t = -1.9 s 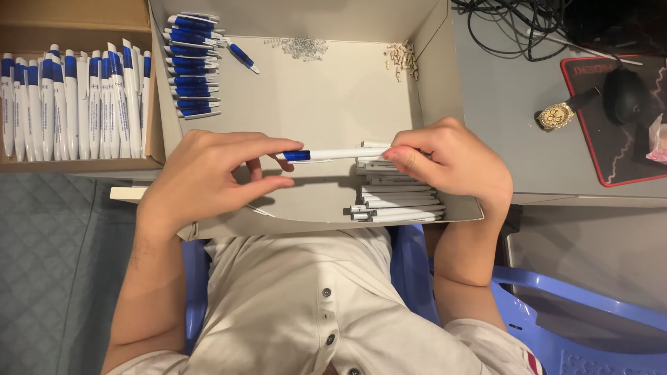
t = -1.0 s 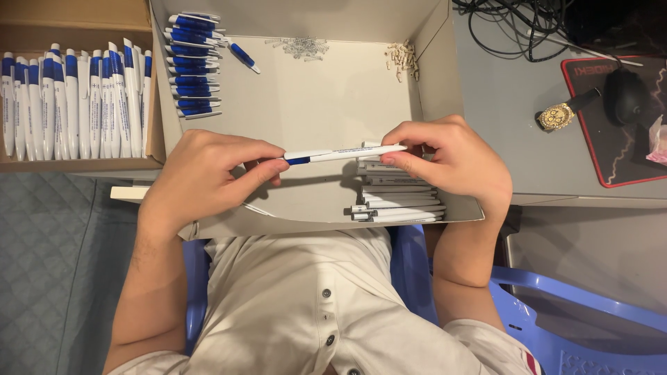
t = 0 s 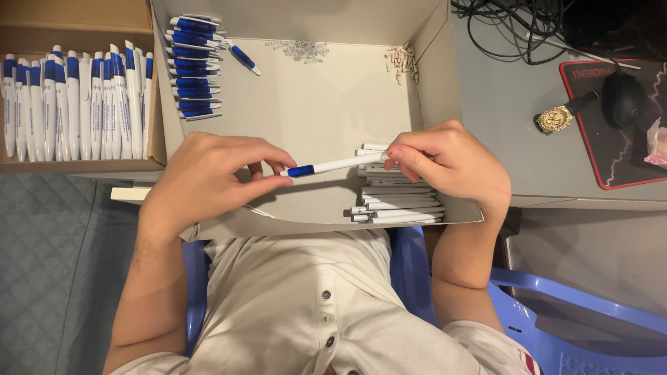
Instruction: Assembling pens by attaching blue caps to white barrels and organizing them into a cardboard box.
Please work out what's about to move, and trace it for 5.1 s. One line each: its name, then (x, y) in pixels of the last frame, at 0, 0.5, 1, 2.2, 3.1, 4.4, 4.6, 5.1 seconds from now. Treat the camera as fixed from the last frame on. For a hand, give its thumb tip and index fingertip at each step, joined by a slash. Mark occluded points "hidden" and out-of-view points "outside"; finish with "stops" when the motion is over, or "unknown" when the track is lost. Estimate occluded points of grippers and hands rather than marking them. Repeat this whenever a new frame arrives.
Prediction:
blue pen cap with white clip: (299, 171) (299, 164) (298, 162) (294, 159) stops
left hand: (289, 182)/(290, 172) (284, 169)/(290, 162) (281, 164)/(290, 165) (278, 162)/(291, 164) stops
right hand: (393, 150)/(392, 171) (388, 158)/(386, 160) (386, 158)/(384, 157) (386, 163)/(385, 154) (387, 160)/(394, 154) (388, 160)/(395, 147) (388, 157)/(382, 147) (388, 159)/(392, 149)

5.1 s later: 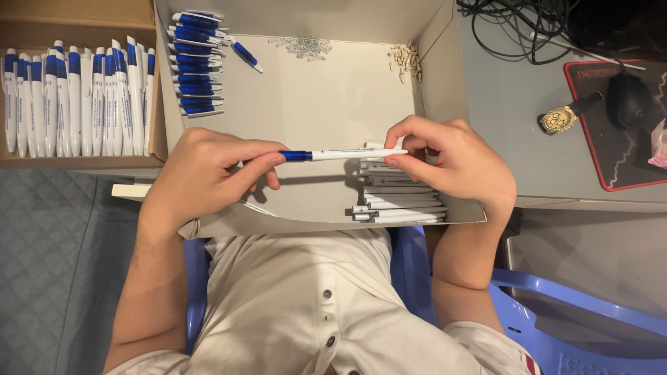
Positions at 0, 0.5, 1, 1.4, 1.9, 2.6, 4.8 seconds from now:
white pen barrel: (359, 154) (358, 154) (359, 154) (360, 154) (365, 148) (368, 141) (357, 165)
blue pen cap with white clip: (295, 156) (295, 156) (296, 156) (294, 155) (290, 148) (252, 118) hidden
thin white ink refill: hidden hidden hidden hidden (316, 148) (311, 132) (304, 167)
left hand: (278, 157)/(289, 161) (279, 158)/(290, 161) (278, 158)/(289, 160) (278, 158)/(289, 160) (271, 150)/(288, 151) (237, 121)/(246, 105) unknown
right hand: (390, 158)/(394, 148) (393, 152)/(390, 159) (390, 158)/(392, 149) (387, 164)/(383, 146) (396, 149)/(391, 154) (401, 147)/(396, 150) (393, 163)/(389, 164)

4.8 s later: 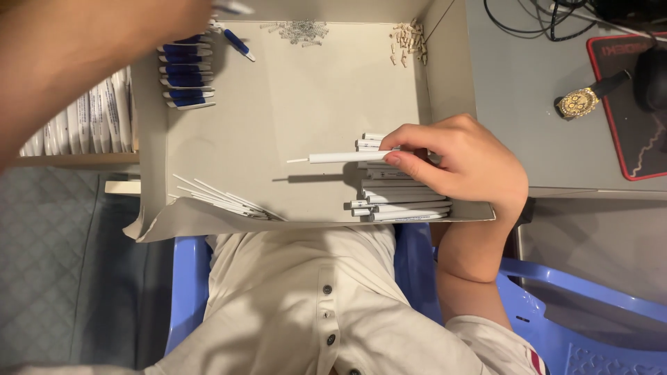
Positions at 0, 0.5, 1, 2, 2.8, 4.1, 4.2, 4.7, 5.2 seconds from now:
white pen barrel: (354, 157) (354, 155) (355, 154) (357, 153) (378, 162) (384, 155) (384, 154) (383, 155) (377, 163)
thin white ink refill: (298, 160) (296, 159) (295, 158) (297, 157) (332, 162) (265, 169) (252, 169) (228, 198) (226, 199)
right hand: (393, 155)/(389, 155) (392, 154)/(387, 152) (391, 155)/(386, 151) (392, 154)/(388, 150) (387, 167)/(376, 154) (394, 156)/(384, 152) (393, 158)/(384, 151) (394, 156)/(378, 155) (386, 162)/(377, 163)

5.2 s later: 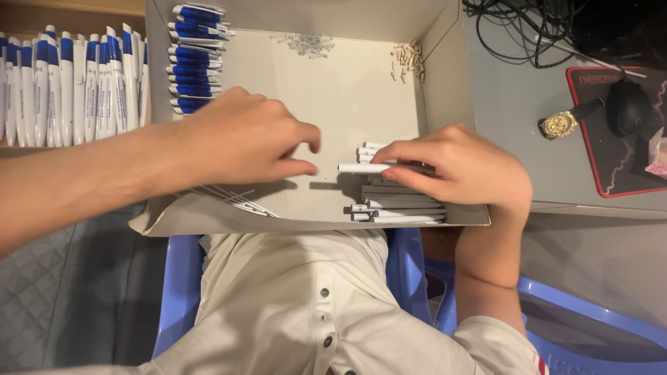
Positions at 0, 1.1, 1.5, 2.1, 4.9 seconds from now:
white pen barrel: (380, 169) (372, 157) (375, 160) (401, 187) (408, 185)
left hand: (307, 169)/(303, 154) (320, 162)/(303, 158) (314, 149)/(294, 148) (255, 53)/(244, 52) unknown
right hand: (388, 168)/(379, 169) (383, 159)/(375, 151) (384, 162)/(381, 154) (409, 189)/(403, 185) (415, 188)/(415, 193)

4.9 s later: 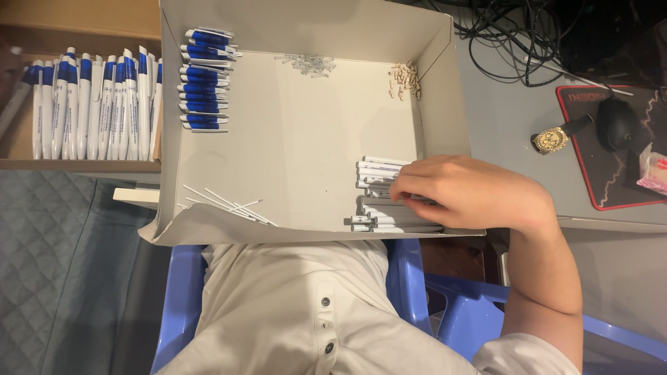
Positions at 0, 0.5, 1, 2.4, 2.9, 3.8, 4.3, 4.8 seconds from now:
right hand: (411, 201)/(411, 206) (400, 173)/(391, 165) (386, 180)/(380, 174) (397, 169)/(413, 196) (396, 170)/(411, 194) (396, 166)/(400, 192) (394, 174)/(385, 181) (394, 168)/(393, 186)

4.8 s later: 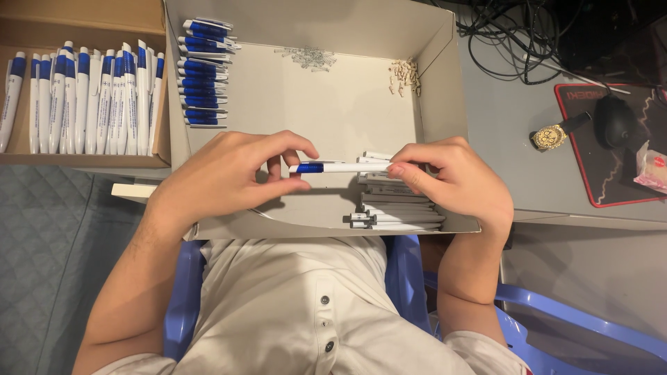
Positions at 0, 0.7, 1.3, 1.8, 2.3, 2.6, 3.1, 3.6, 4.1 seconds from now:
left hand: (302, 186)/(312, 158) (297, 174)/(307, 175) (297, 179)/(309, 162) (298, 171)/(301, 181) (298, 178)/(308, 161) (295, 172)/(306, 168) (302, 180)/(314, 154) (298, 174)/(305, 169) (301, 182)/(311, 157)
right hand: (394, 163)/(394, 182) (393, 170)/(386, 171) (392, 160)/(402, 187) (394, 173)/(389, 171) (397, 162)/(394, 180) (395, 168)/(389, 177) (397, 165)/(390, 172) (396, 162)/(393, 178) (397, 166)/(392, 169)

